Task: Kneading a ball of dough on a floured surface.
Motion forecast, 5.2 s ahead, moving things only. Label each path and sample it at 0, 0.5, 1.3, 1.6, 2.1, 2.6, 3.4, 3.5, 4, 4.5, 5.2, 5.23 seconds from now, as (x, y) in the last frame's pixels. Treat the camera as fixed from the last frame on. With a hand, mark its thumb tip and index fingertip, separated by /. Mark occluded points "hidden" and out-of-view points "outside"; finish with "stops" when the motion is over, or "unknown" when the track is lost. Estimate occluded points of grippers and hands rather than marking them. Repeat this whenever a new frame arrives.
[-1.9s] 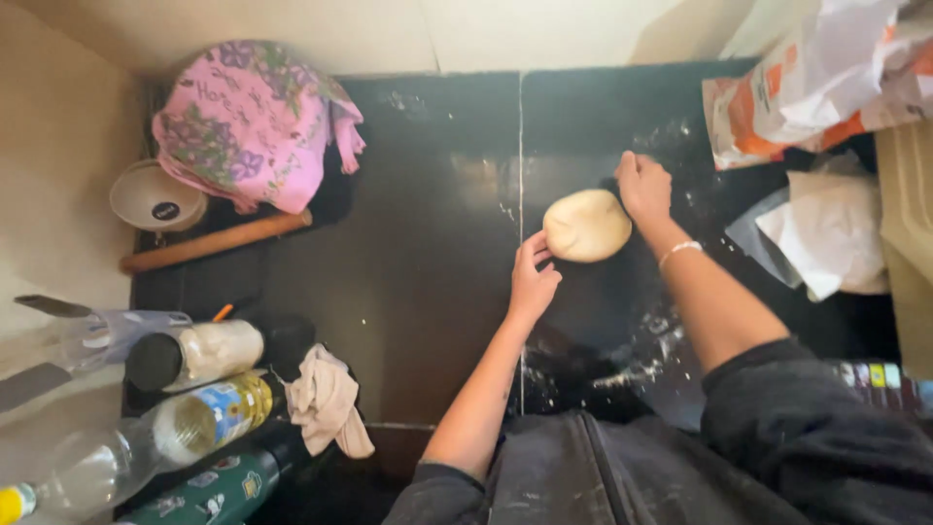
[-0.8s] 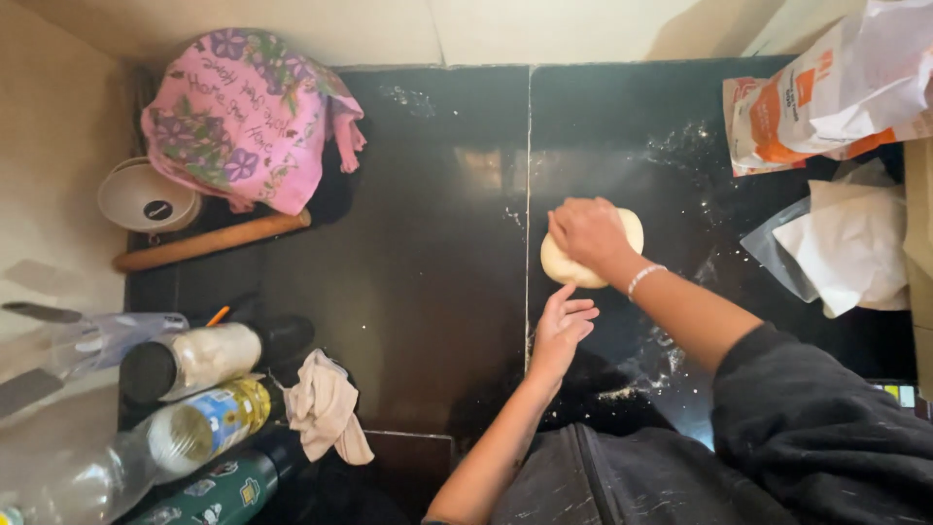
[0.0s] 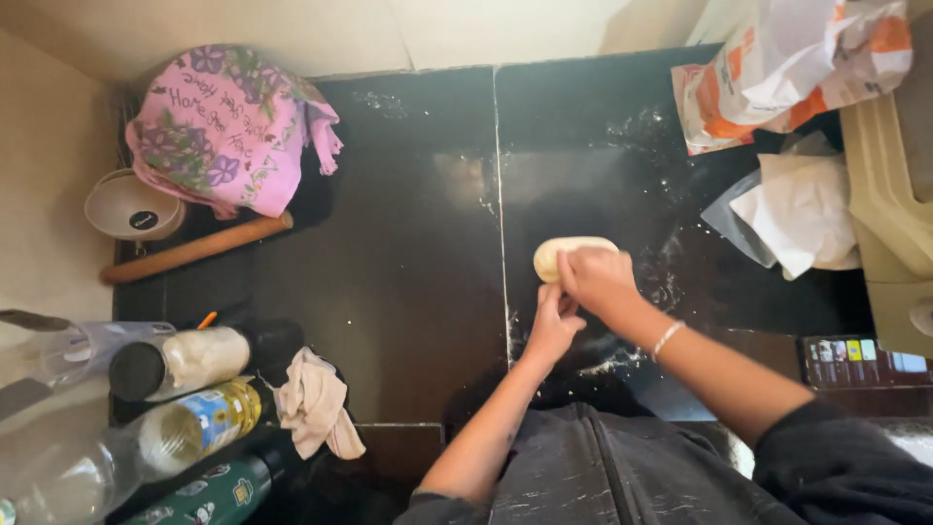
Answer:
ball of pale dough: (574, 261) (564, 239) (565, 253) (572, 257) (561, 224) (564, 257) (567, 206) (570, 212) (583, 258) (565, 220) (567, 244) (566, 252)
left hand: (581, 327)/(571, 279) (534, 306)/(547, 284) (581, 319)/(576, 287) (553, 323)/(575, 322) (534, 275)/(522, 231) (579, 325)/(570, 283) (546, 281)/(525, 233) (546, 267)/(527, 216) (571, 321)/(560, 275) (564, 312)/(547, 259) (577, 319)/(566, 275) (580, 325)/(569, 280)
right hand: (561, 254)/(581, 277) (531, 198)/(547, 216) (534, 229)/(559, 255) (552, 263)/(570, 278) (533, 184)/(549, 203) (546, 223)/(572, 247) (541, 156)/(553, 162) (609, 133)/(608, 148) (574, 257)/(591, 276) (535, 198)/(555, 214) (559, 195)/(571, 208) (557, 208)/(572, 222)

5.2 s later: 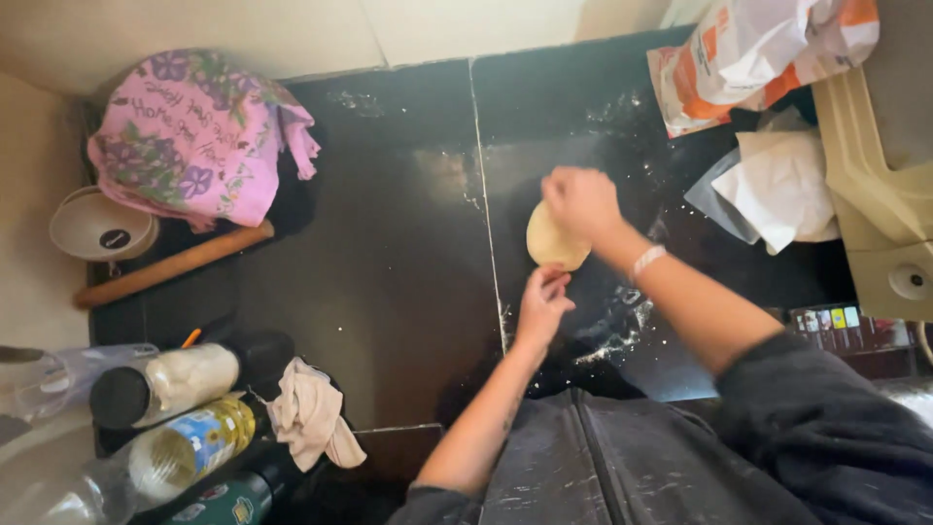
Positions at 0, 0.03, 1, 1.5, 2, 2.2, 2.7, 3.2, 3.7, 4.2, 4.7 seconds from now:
ball of pale dough: (558, 235) (558, 242) (542, 205) (562, 241) (547, 220) (539, 212) (546, 224) (546, 210) (539, 192) stops
left hand: (573, 309)/(560, 266) (577, 315)/(563, 271) (516, 264)/(498, 218) (589, 309)/(574, 267) (518, 258)/(518, 246) (517, 245)/(505, 217) (563, 247)/(539, 247) (522, 273)/(513, 260) (525, 232)/(506, 207) (520, 137)/(518, 157) (571, 221)/(565, 210)
right hand: (548, 186)/(560, 198) (547, 199)/(562, 212) (583, 127)/(586, 153) (555, 236)/(573, 249) (516, 196)/(532, 205) (512, 167)/(521, 180) (546, 218)/(562, 230) (518, 204)/(533, 210) (584, 183)/(584, 191) (554, 156)/(546, 150) (580, 220)/(569, 227)

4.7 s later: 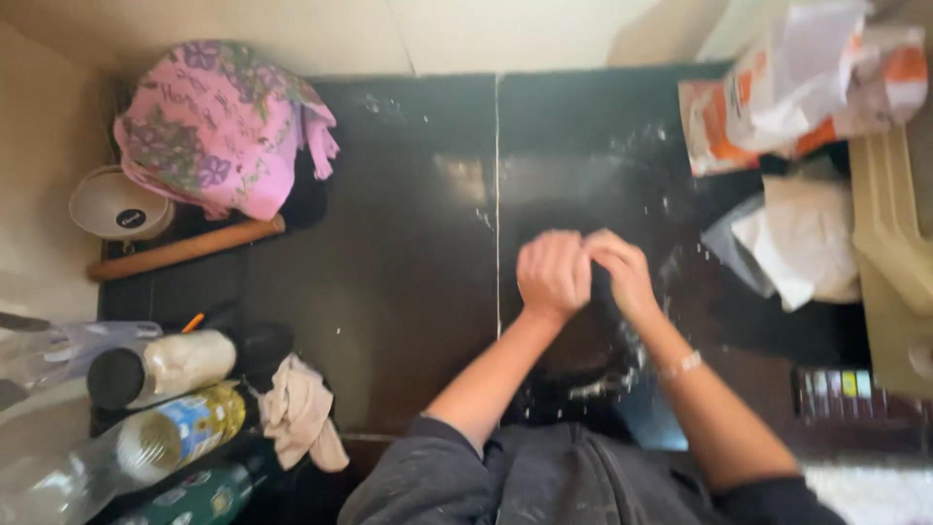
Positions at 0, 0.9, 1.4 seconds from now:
ball of pale dough: (557, 221) (563, 229) (527, 276)
left hand: (587, 251)/(582, 238) (548, 156)/(553, 196) (552, 243)/(546, 253)
right hand: (597, 249)/(585, 254) (581, 254)/(600, 245) (553, 313)/(572, 320)

